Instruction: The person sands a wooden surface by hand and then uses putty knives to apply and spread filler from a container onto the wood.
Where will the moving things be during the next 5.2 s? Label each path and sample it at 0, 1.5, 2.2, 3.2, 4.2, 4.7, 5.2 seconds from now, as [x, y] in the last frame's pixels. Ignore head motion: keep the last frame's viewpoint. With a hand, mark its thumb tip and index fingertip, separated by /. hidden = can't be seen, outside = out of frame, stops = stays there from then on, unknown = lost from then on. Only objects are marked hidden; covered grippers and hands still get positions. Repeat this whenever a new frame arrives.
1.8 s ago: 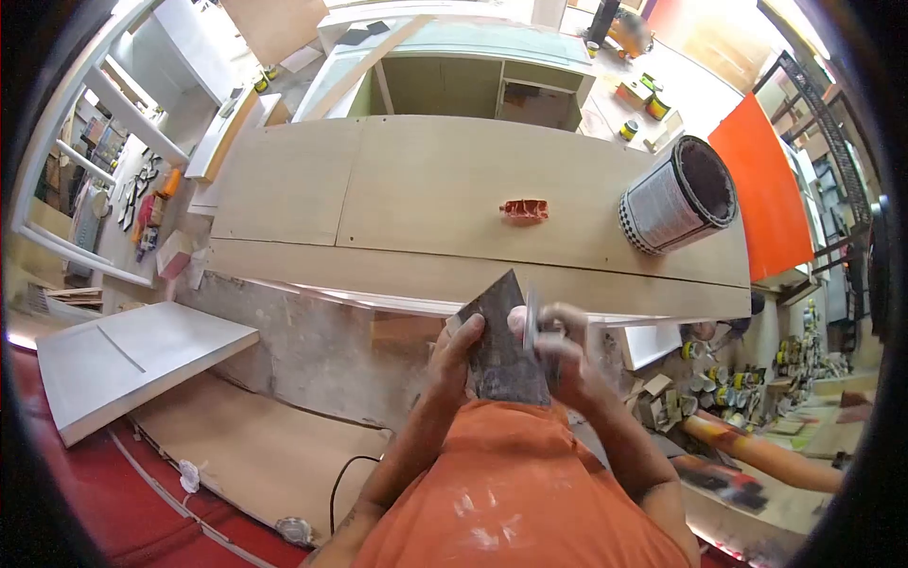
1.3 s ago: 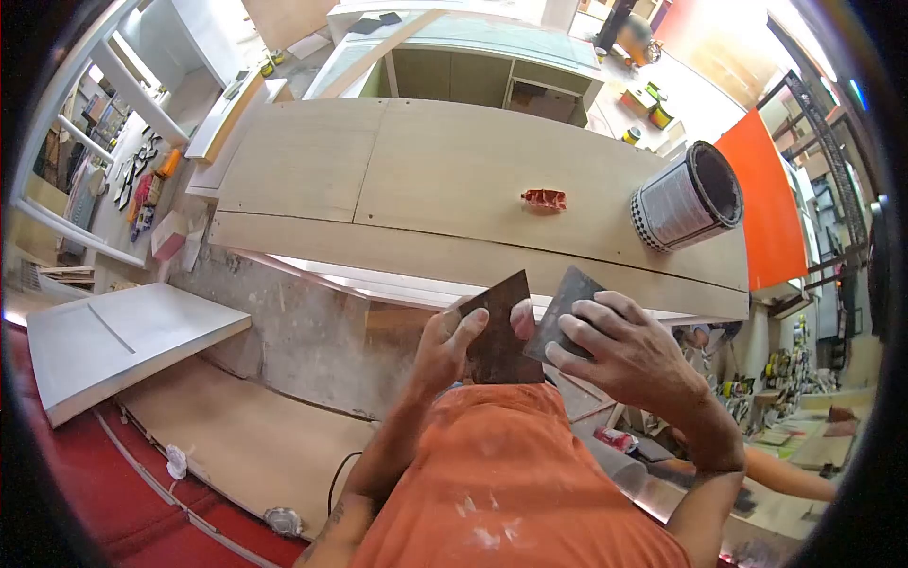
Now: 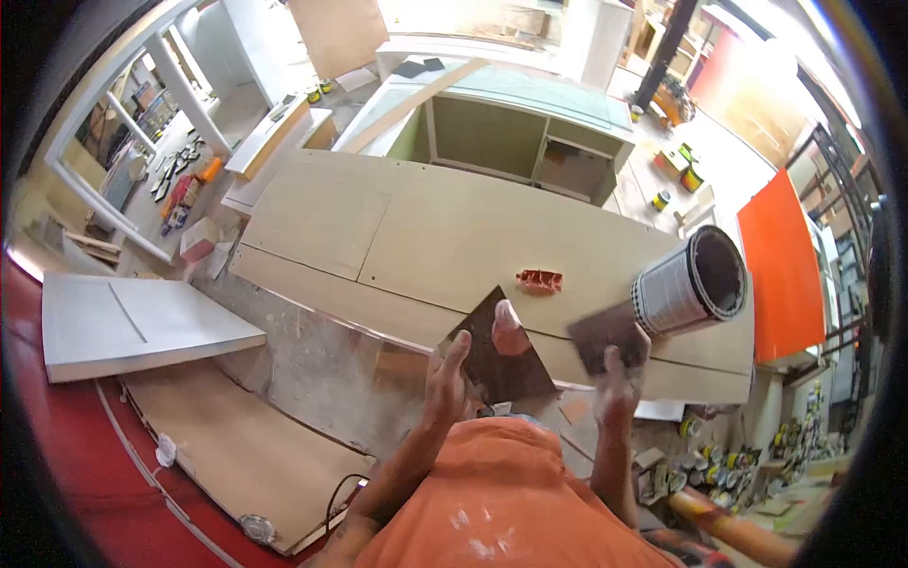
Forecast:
larger dark metal putty scraper: [499, 351] [497, 374] [503, 372] [527, 403] [516, 369] [499, 340] [503, 389]
smaller dark metal putty scraper: [607, 338] [548, 364] [530, 388] [616, 325] [596, 383] [593, 347] [567, 309]
left hand: [468, 337]/[487, 326] [487, 361]/[497, 360] [483, 355]/[511, 343] [512, 393]/[516, 377] [497, 353]/[514, 340] [470, 332]/[480, 320] [487, 381]/[482, 367]
right hand: [605, 353]/[609, 333] [565, 401]/[539, 384] [541, 422]/[539, 409] [621, 341]/[625, 324] [595, 386]/[579, 361] [611, 341]/[597, 330] [583, 307]/[575, 296]

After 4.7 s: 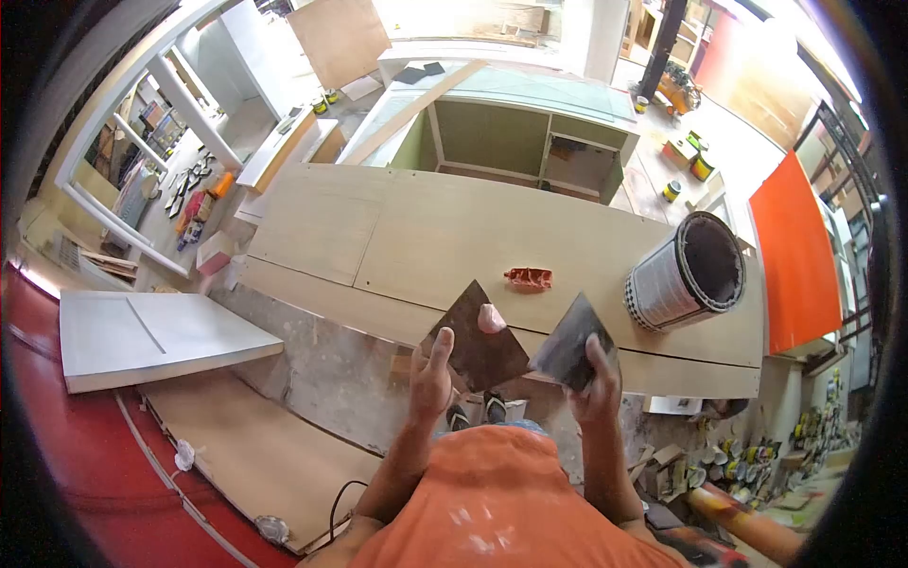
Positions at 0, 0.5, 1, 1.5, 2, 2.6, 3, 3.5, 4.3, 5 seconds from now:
larger dark metal putty scraper: [475, 338] [483, 386] [394, 385] [400, 380] [410, 372] [464, 385] [463, 406] [417, 400] [409, 387] [467, 380]
smaller dark metal putty scraper: [573, 344] [545, 305] [475, 341] [484, 335] [534, 343] [554, 354] [491, 351] [475, 327] [543, 345] [521, 402]
left hand: [444, 330]/[457, 319] [465, 379]/[463, 365] [382, 382]/[387, 388] [391, 381]/[397, 382] [390, 364]/[400, 373] [438, 370]/[455, 363] [433, 388]/[454, 369] [391, 390]/[405, 376] [386, 382]/[394, 370] [438, 369]/[464, 356]
right hand: [591, 337]/[578, 326] [559, 303]/[554, 292] [498, 351]/[474, 337] [511, 346]/[481, 335] [553, 360]/[531, 344] [560, 361]/[544, 343] [502, 380]/[481, 356] [497, 341]/[466, 337] [564, 359]/[535, 357] [508, 402]/[500, 377]

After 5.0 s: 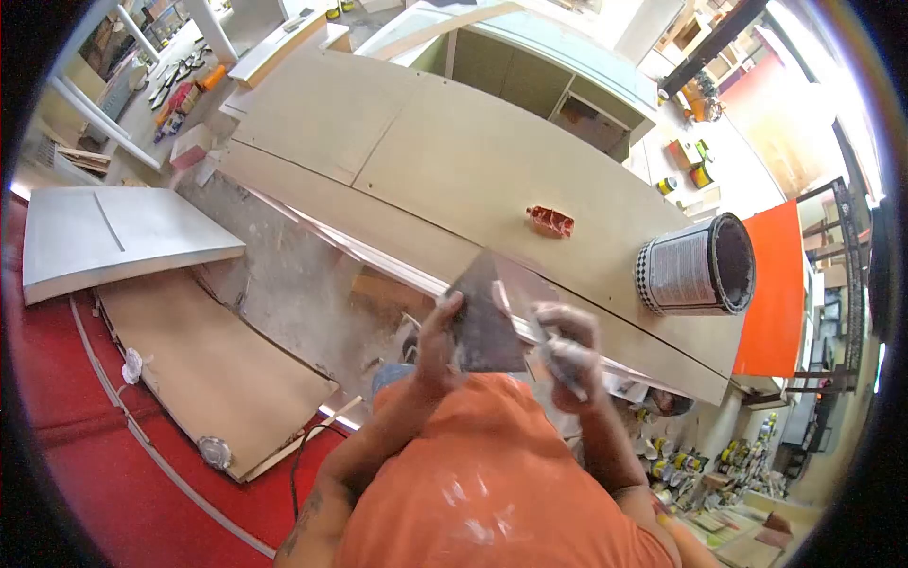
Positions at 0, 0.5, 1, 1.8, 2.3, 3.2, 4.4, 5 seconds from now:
larger dark metal putty scraper: [484, 318] [473, 301] [484, 359] [433, 345] [446, 322] [482, 325] [427, 322] [468, 323]
smaller dark metal putty scraper: [556, 355] [597, 321] [586, 296] [498, 276] [549, 292] [521, 339] [571, 288] [589, 315]
left hand: [454, 299]/[484, 289] [432, 295]/[451, 287] [478, 373]/[489, 352] [426, 346]/[426, 331] [437, 324]/[436, 310] [462, 312]/[489, 300] [399, 312]/[394, 292] [441, 305]/[460, 287]
right hand: [536, 352]/[541, 322] [610, 332]/[603, 312] [592, 313]/[585, 294] [522, 291]/[503, 268] [564, 315]/[551, 283] [508, 356]/[505, 322] [586, 312]/[561, 303] [575, 332]/[568, 294]

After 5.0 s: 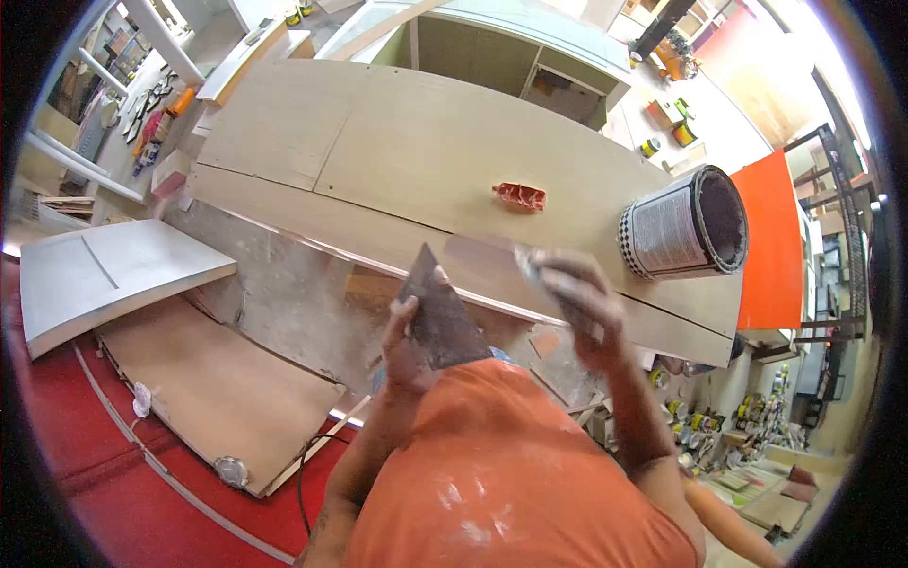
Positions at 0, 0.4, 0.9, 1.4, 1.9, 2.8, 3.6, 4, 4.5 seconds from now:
larger dark metal putty scraper: [437, 315] [428, 394] [405, 345] [423, 327] [409, 364] [400, 310] [388, 298] [379, 274] [347, 332]
smaller dark metal putty scraper: [560, 294] [477, 254] [515, 249] [568, 285] [462, 281] [557, 278] [523, 256] [449, 287] [399, 228]
left hand: [406, 300]/[425, 278] [401, 380]/[417, 348] [381, 336]/[383, 304] [398, 316]/[408, 292] [375, 345]/[396, 311] [369, 299]/[381, 279] [356, 291]/[372, 260] [350, 291]/[369, 279] [321, 336]/[335, 349]
right hand: [548, 313]/[534, 274] [493, 283]/[468, 261] [530, 264]/[513, 254] [584, 299]/[576, 286] [478, 325]/[463, 289] [570, 303]/[554, 286] [515, 292]/[519, 254] [463, 288]/[465, 271] [425, 232]/[400, 221]

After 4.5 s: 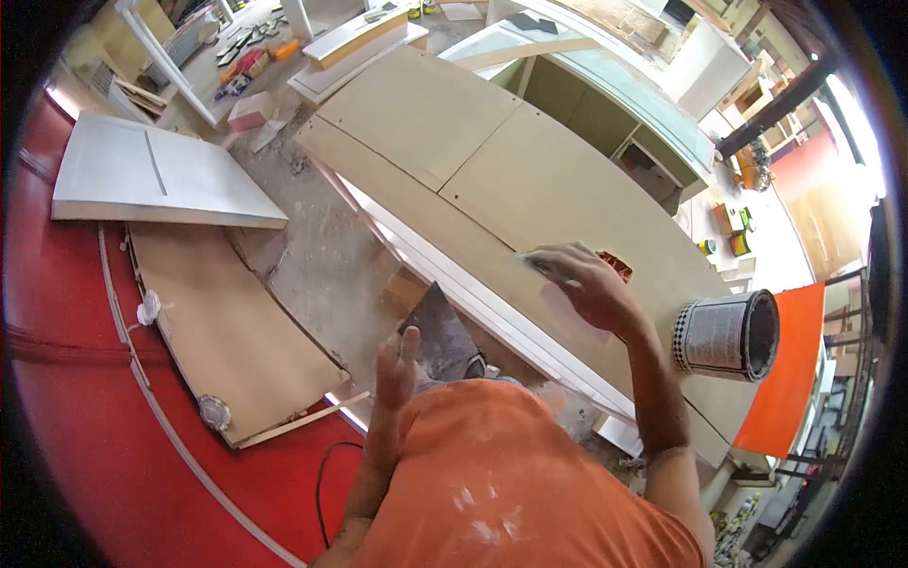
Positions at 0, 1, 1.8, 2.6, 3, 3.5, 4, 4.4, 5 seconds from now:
larger dark metal putty scraper: [440, 335] [436, 330] [433, 326] [471, 324] [473, 394] [456, 357] [484, 339] [530, 355] [525, 352]
smaller dark metal putty scraper: [536, 264] [552, 291] [513, 269] [552, 314] [519, 279] [533, 279] [616, 335] [560, 351] [579, 282]
left hand: [415, 330]/[419, 346] [417, 321]/[424, 335] [416, 317]/[418, 336] [443, 305]/[466, 296] [441, 380]/[472, 359] [437, 339]/[449, 315] [464, 320]/[484, 304] [515, 331]/[539, 326] [505, 328]/[516, 313]
right hand: [558, 275]/[540, 258] [571, 305]/[546, 284] [539, 285]/[513, 268] [541, 335]/[531, 301] [529, 302]/[509, 280] [554, 300]/[527, 280] [638, 351]/[619, 332] [549, 363]/[564, 335] [596, 293]/[583, 291]

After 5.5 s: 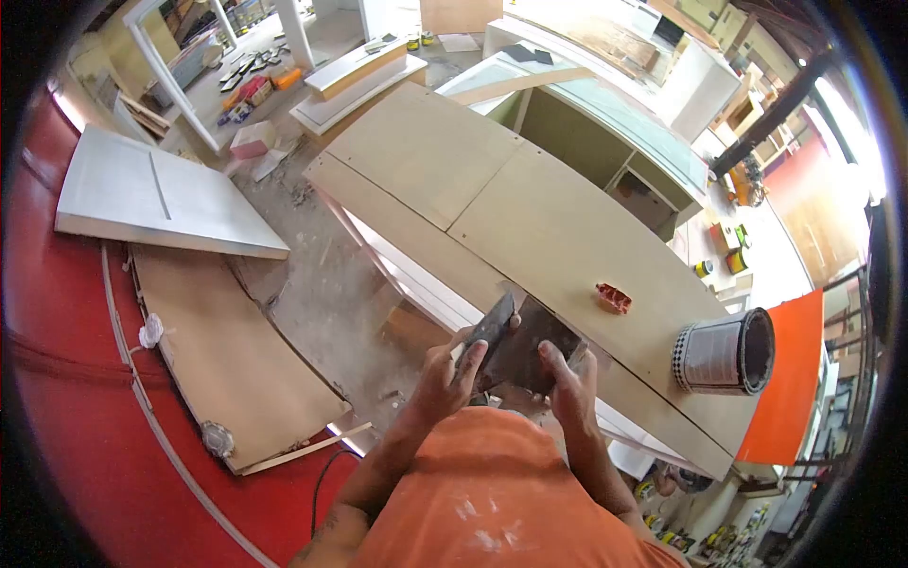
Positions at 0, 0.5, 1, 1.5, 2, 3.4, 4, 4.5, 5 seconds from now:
larger dark metal putty scraper: [490, 331] [441, 384] [414, 395] [419, 397] [421, 393] [406, 380] [452, 359] [446, 308] [472, 357]
smaller dark metal putty scraper: [535, 345] [470, 236] [461, 235] [473, 216] [473, 209] [443, 235] [479, 343] [518, 344] [517, 272]
left hand: [479, 341]/[483, 335] [430, 387]/[433, 376] [398, 394]/[397, 404] [401, 393]/[402, 398] [403, 391]/[409, 388] [378, 372]/[390, 378] [428, 352]/[451, 333] [432, 330]/[421, 309] [464, 355]/[462, 346]
right hand: [548, 345]/[540, 338] [483, 239]/[463, 231] [482, 235]/[460, 229] [493, 223]/[466, 219] [497, 215]/[470, 210] [466, 234]/[468, 235] [480, 364]/[468, 342] [541, 338]/[536, 322] [534, 266]/[527, 255]

